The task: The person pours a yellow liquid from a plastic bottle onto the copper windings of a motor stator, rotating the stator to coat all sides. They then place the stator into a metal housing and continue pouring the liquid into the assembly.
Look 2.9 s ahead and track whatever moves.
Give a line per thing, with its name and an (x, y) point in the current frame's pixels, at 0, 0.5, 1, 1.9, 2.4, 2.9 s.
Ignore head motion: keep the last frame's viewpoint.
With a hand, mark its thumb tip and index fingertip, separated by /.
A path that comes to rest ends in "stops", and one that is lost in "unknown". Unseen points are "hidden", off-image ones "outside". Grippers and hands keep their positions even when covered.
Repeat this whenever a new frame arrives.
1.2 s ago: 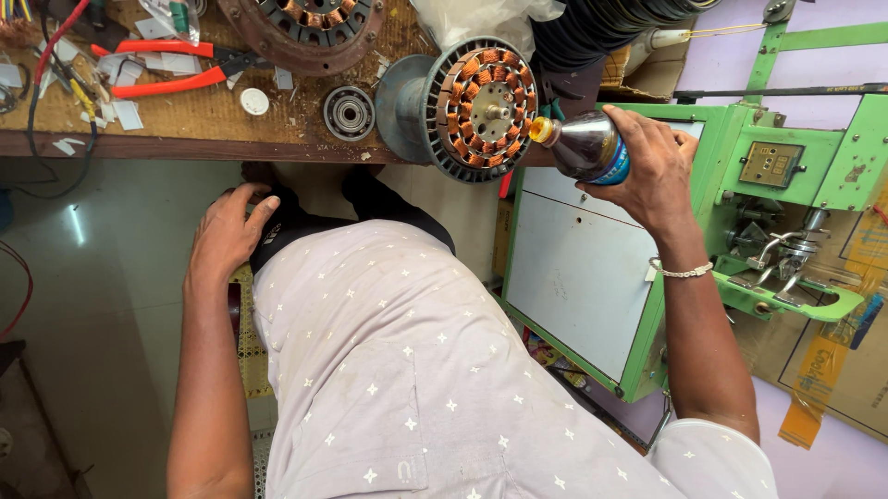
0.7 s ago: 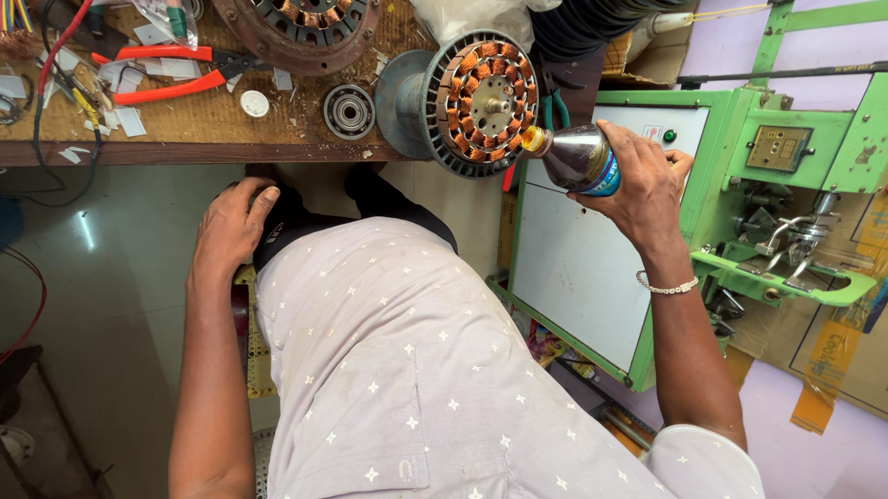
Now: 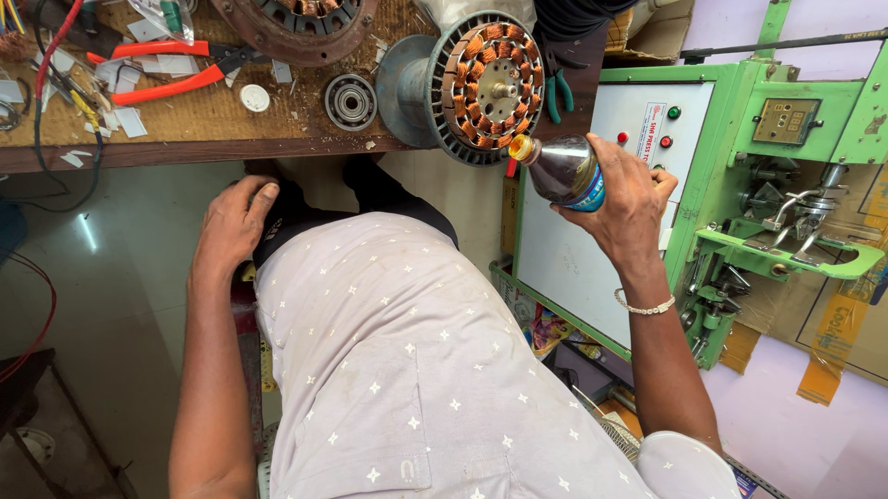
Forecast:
plastic bottle of amber liquid with blue label: (569, 173) (548, 176) (546, 174) (600, 200) (603, 193) (637, 157)
motor stator with copper windings: (488, 89) (488, 89) (491, 96) (493, 64) (464, 69) (463, 67)
left hand: (275, 181)/(272, 179) (397, 79)/(409, 86) (466, 24)/(455, 30) (421, 11)/(424, 37) (395, 53)/(399, 66) (401, 86)/(401, 88)
right hand: (551, 213)/(592, 138) (534, 215)/(572, 139) (536, 217)/(571, 135) (565, 208)/(637, 168) (568, 207)/(640, 160) (598, 186)/(675, 120)

